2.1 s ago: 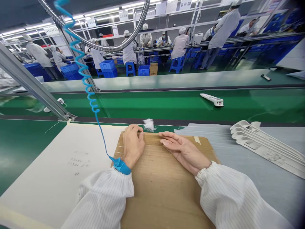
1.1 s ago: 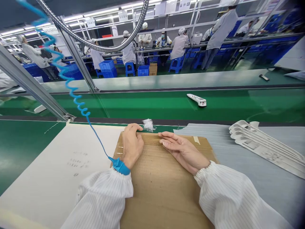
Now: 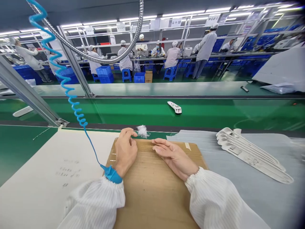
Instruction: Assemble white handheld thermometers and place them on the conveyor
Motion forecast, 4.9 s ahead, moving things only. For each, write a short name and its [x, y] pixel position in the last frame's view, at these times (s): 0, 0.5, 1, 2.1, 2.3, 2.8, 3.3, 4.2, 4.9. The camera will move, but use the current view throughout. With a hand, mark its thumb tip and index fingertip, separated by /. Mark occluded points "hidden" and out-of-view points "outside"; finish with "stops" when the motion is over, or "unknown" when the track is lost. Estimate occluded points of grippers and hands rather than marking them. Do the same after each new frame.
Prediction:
white handheld thermometer body: [175, 107] [175, 107] [175, 107] [157, 143] [155, 142] [141, 132] [136, 130] [135, 128] [138, 132]
white plastic thermometer front cover: hidden hidden hidden hidden hidden hidden hidden [241, 150] [156, 135]
left hand: [129, 143]/[137, 137] [129, 143]/[136, 136] [131, 144]/[137, 137] [154, 147]/[157, 147] [152, 147]/[155, 146] [139, 136]/[141, 133] [135, 137]/[136, 133] [143, 135]/[139, 130] [148, 137]/[142, 134]
right hand: [156, 149]/[155, 141] [156, 148]/[155, 140] [165, 115]/[167, 111] [166, 137]/[166, 137] [163, 134]/[163, 136] [149, 127]/[152, 129] [143, 128]/[146, 134] [239, 156]/[249, 158] [155, 136]/[157, 131]

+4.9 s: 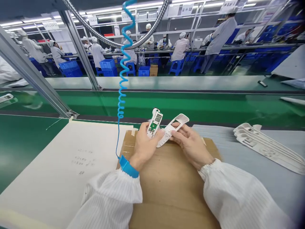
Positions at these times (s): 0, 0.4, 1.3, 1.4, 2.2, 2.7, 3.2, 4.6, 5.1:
white handheld thermometer body: [154, 125] [155, 127] [175, 133] [177, 133] [179, 134] [172, 139] [176, 135] [126, 105] [109, 98]
white plastic thermometer front cover: [172, 129] [178, 134] [180, 136] [182, 136] [184, 136] [175, 141] [175, 133] [127, 105] [124, 101]
left hand: [164, 130]/[156, 127] [167, 137]/[156, 130] [169, 137]/[168, 130] [171, 138]/[171, 133] [177, 141]/[170, 128] [181, 141]/[177, 130] [162, 130]/[163, 141] [124, 111]/[123, 107] [212, 151]/[225, 153]
right hand: [171, 129]/[172, 125] [173, 136]/[174, 123] [180, 132]/[175, 128] [181, 132]/[175, 128] [185, 124]/[173, 129] [178, 130]/[170, 134] [189, 125]/[183, 123] [178, 131]/[176, 126] [177, 132]/[175, 126]

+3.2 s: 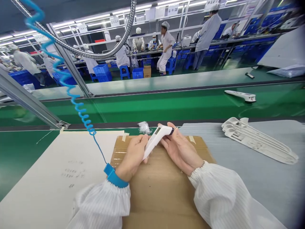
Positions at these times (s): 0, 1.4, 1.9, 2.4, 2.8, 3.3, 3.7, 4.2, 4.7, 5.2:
white handheld thermometer body: [156, 139] [116, 111] [78, 111] stops
white plastic thermometer front cover: [154, 137] [115, 111] [67, 112] stops
left hand: [150, 133]/[152, 144] [114, 116]/[113, 112] [193, 151]/[207, 152] [170, 140]/[171, 140] [148, 135]/[151, 127] [137, 135]/[140, 133] [140, 136]/[142, 135] stops
right hand: [174, 125]/[169, 124] [164, 132]/[165, 127] [164, 133]/[163, 127] unknown

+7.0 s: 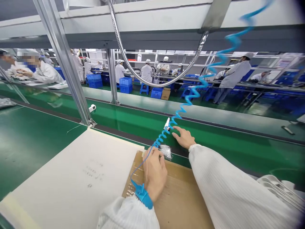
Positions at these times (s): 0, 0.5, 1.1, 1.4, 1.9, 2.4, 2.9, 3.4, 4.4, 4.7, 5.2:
white handheld thermometer body: [167, 125] [165, 134] [183, 165] [149, 147] [160, 150] [173, 154] [177, 159] [214, 174] [223, 177] [231, 195] [225, 184]
white plastic thermometer front cover: hidden hidden hidden hidden hidden [290, 208] [205, 174] [234, 185] [244, 186] [246, 201] [242, 192]
left hand: [160, 159]/[165, 158] [164, 154]/[165, 146] [181, 169]/[184, 169] [152, 146]/[153, 148] [158, 146]/[156, 149] [170, 151]/[166, 150] [180, 162]/[173, 160] [188, 171]/[187, 162] [192, 173]/[191, 165] [212, 205]/[200, 181] [198, 177]/[196, 167]
right hand: [173, 132]/[172, 128] [177, 128]/[174, 128] [194, 160]/[193, 162] [177, 153]/[179, 157] [244, 179]/[239, 177] [269, 190]/[271, 190] [189, 163]/[187, 153] [196, 169]/[190, 158] [208, 165]/[194, 160] [216, 165]/[211, 176] [196, 167]/[186, 167]

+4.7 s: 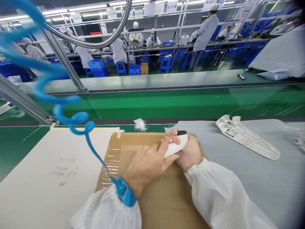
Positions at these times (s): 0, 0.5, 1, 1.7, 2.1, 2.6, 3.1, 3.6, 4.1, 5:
white handheld thermometer body: [173, 146] [145, 141] [163, 137] [150, 138] [157, 137] [117, 114] [102, 106] stops
white plastic thermometer front cover: [174, 148] [146, 144] [163, 140] [148, 137] [155, 136] [116, 114] [102, 106] stops
left hand: [177, 156]/[169, 141] [162, 139]/[162, 131] [160, 144]/[158, 136] [147, 127]/[151, 147] [154, 130]/[152, 147] unknown
right hand: [179, 122]/[175, 134] [159, 131]/[152, 134] [176, 123]/[172, 124] [169, 125]/[158, 126] [161, 131]/[155, 127] [160, 131]/[159, 128] [158, 135]/[160, 127] [158, 134]/[160, 127] [159, 131]/[161, 128] [157, 137]/[160, 128]

